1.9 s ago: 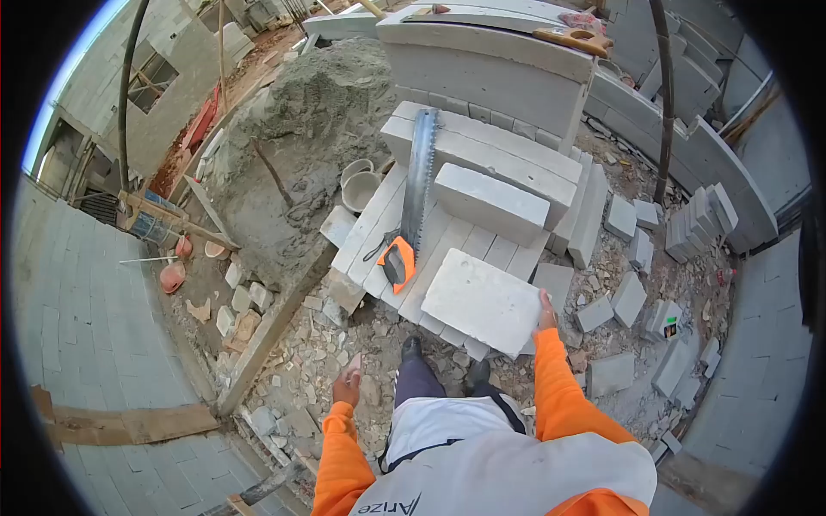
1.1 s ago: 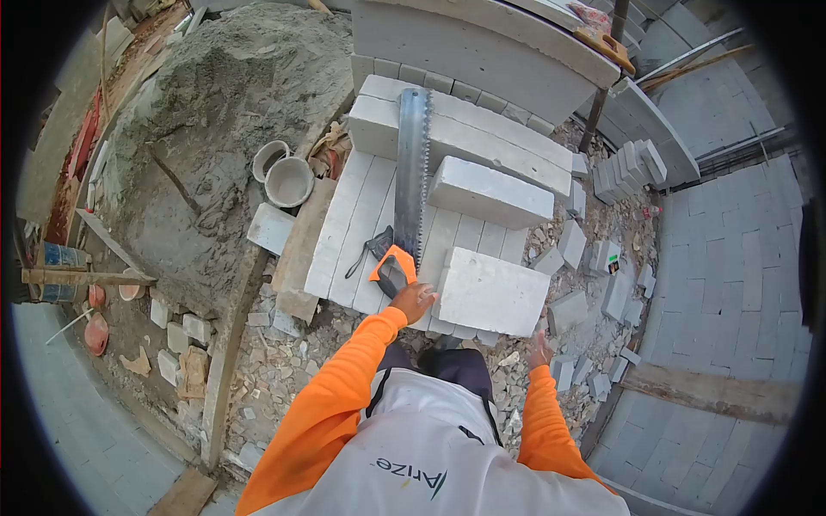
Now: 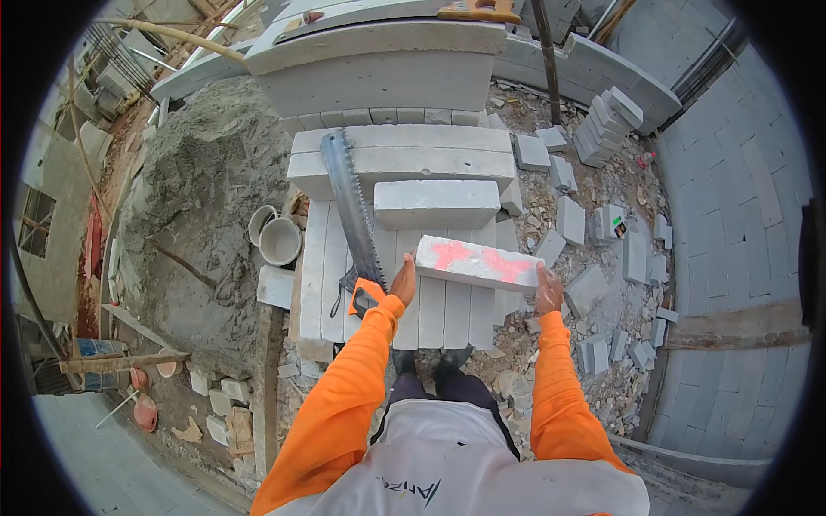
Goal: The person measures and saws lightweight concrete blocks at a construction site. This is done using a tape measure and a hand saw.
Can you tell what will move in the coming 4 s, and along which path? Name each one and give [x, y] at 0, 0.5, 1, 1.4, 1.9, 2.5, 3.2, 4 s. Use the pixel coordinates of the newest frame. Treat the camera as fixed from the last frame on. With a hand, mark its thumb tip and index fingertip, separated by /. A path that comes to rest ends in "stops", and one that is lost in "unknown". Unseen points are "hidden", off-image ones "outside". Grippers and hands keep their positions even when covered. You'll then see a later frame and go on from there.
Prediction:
white concrete block with pink marks: [479, 264] [477, 274] [468, 297] stops
large-toothed hand saw with orange handle: [355, 224] [355, 224] [355, 224] [355, 224] [359, 227] [334, 220] [345, 219] [338, 216]
black tape measure with green tape: [350, 280] [350, 280] [350, 280] [350, 280] [350, 280] [351, 277] [418, 329] [471, 333]
left hand: [409, 255]/[416, 249] [429, 275]/[416, 267] [424, 275]/[408, 282] [422, 284]/[410, 285] [370, 293]/[356, 284] [316, 279]/[314, 281] [337, 278]/[336, 275] [453, 315]/[434, 300]
right hand: [541, 266]/[537, 271] [527, 288]/[534, 288] [517, 275]/[527, 290] [506, 277]/[527, 282] [428, 312]/[438, 292] [353, 294]/[359, 261] [407, 337]/[420, 328] [466, 348]/[467, 336]

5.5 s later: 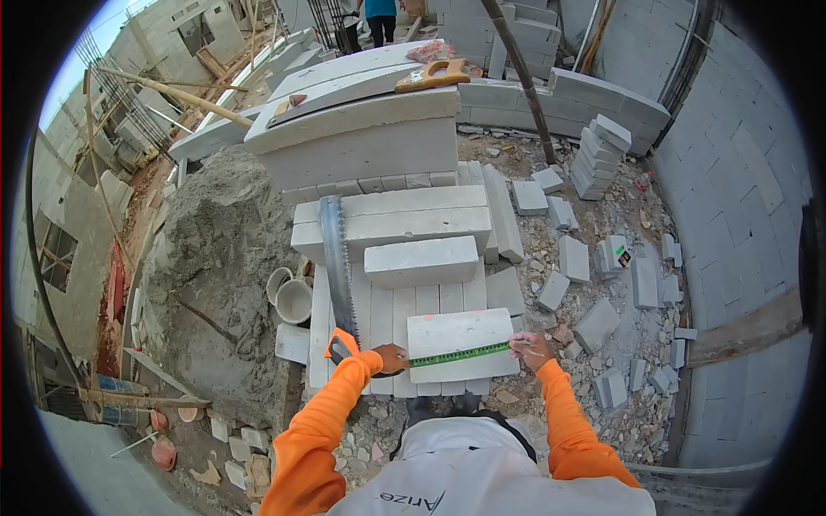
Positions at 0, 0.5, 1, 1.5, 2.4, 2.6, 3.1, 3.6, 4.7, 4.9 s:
black tape measure with green tape: [388, 365] [378, 345] [382, 328] [389, 322] stops
left hand: [408, 366]/[404, 364] [388, 348]/[389, 348] [392, 328]/[391, 327] [398, 322]/[400, 322] stops
right hand: [512, 343]/[510, 341] [508, 332]/[508, 326] [504, 319]/[503, 310] [504, 315]/[505, 307] stops

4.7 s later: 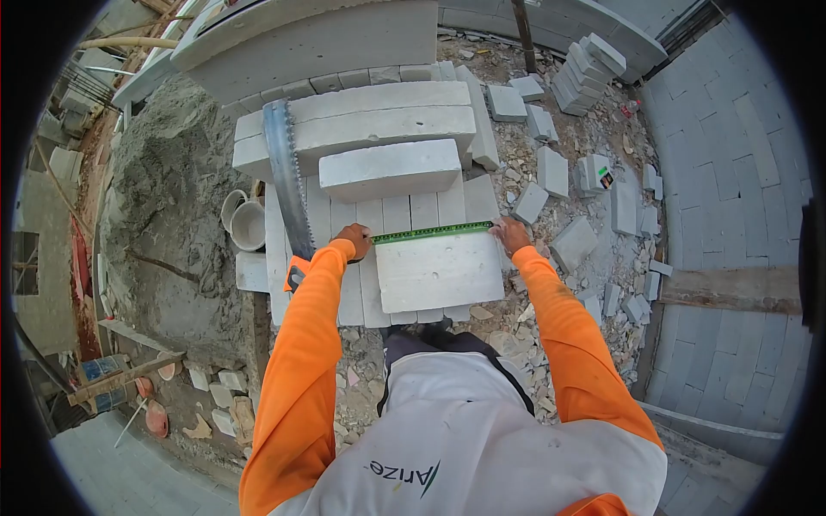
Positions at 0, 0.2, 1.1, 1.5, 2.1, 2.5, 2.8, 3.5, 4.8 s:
black tape measure with green tape: [357, 244] [357, 244] [358, 244] [358, 248] [359, 255] [359, 263] [360, 269] [361, 280] [365, 303]
left hand: [369, 242]/[369, 241] [369, 241]/[370, 241] [368, 241]/[368, 239] [370, 246]/[367, 240] [371, 252]/[368, 251] [369, 260]/[371, 257] [371, 266]/[370, 263] [372, 278]/[373, 276] [378, 299]/[375, 298]
right hand: [490, 229]/[494, 223] [489, 230]/[495, 223] [491, 233]/[497, 228] [492, 237]/[496, 230] [491, 246]/[499, 240] [491, 253]/[499, 245] [491, 259]/[498, 251] [498, 272]/[498, 268] [499, 294]/[500, 289]

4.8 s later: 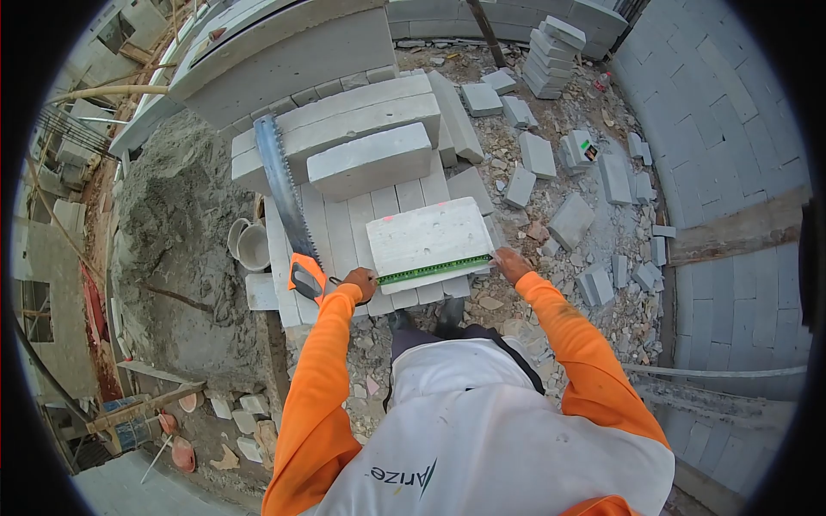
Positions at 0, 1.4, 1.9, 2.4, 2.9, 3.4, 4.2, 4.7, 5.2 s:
large-toothed hand saw with orange handle: [287, 206] [287, 206] [290, 203] [286, 203] [399, 164] [527, 284] [513, 306] [513, 296] [492, 261]
black tape measure with green tape: [363, 285] [368, 325] [328, 376] [293, 352] [328, 243] stops
left hand: [376, 281]/[374, 282] [380, 315]/[382, 320] [320, 361]/[327, 368] [307, 350]/[286, 351] [338, 254]/[322, 230] [363, 238]/[334, 229] [378, 260]/[359, 267] [381, 275]/[368, 278] [458, 234]/[451, 214]
right hand: [493, 261]/[493, 257] [391, 310]/[392, 304] [300, 297]/[296, 281] [290, 303]/[299, 285] [432, 319]/[449, 310] [521, 374]/[521, 371] [519, 361]/[520, 359] [525, 355]/[526, 351] [501, 338]/[506, 329]

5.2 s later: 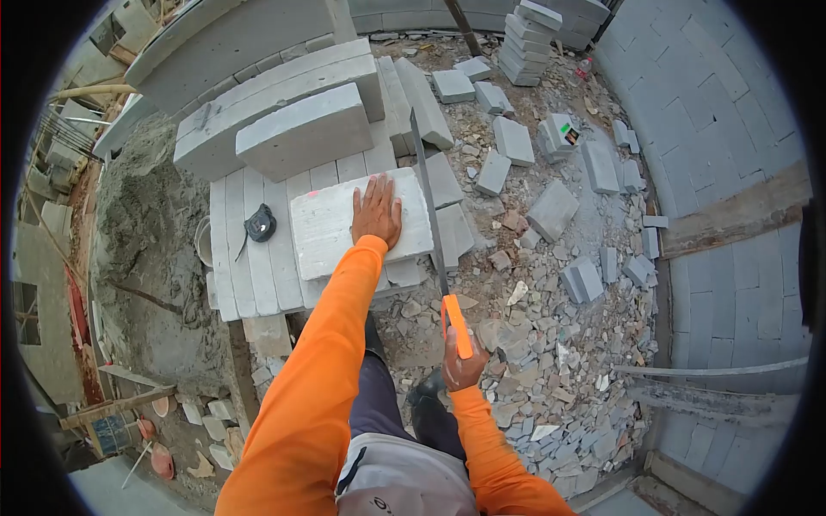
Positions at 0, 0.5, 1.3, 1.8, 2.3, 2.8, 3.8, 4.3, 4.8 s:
large-toothed hand saw with orange handle: [434, 232] [434, 239] [433, 240] [435, 240] [430, 232] [426, 220] [437, 256] [428, 223] [441, 275]
left hand: [397, 205]/[390, 183] [397, 201]/[390, 178] [397, 203]/[390, 180] [397, 202]/[390, 179] [398, 203]/[389, 180] [399, 206]/[390, 181] [403, 203]/[390, 179] [404, 195]/[387, 176] [407, 185]/[397, 167]
right hand: [450, 333]/[457, 322] [453, 333]/[461, 321] [452, 330]/[460, 320] [454, 330]/[463, 318] [450, 321]/[458, 309] [448, 315]/[454, 306] [457, 349]/[463, 337] [446, 307]/[454, 295] [458, 372]/[466, 360]

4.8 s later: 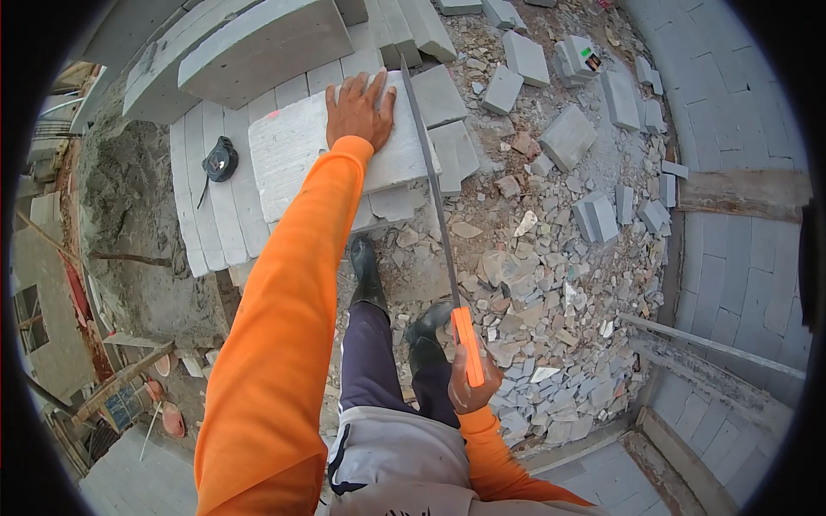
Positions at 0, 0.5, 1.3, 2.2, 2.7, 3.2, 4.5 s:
large-toothed hand saw with orange handle: [440, 215] [440, 218] [428, 154] [422, 128] [421, 127] [422, 125] [438, 199]
right hand: [460, 339]/[470, 324] [457, 341]/[469, 325] [454, 269]/[460, 259] [451, 245]/[458, 229] [443, 247]/[451, 232] [445, 245]/[453, 231] [464, 318]/[473, 301]

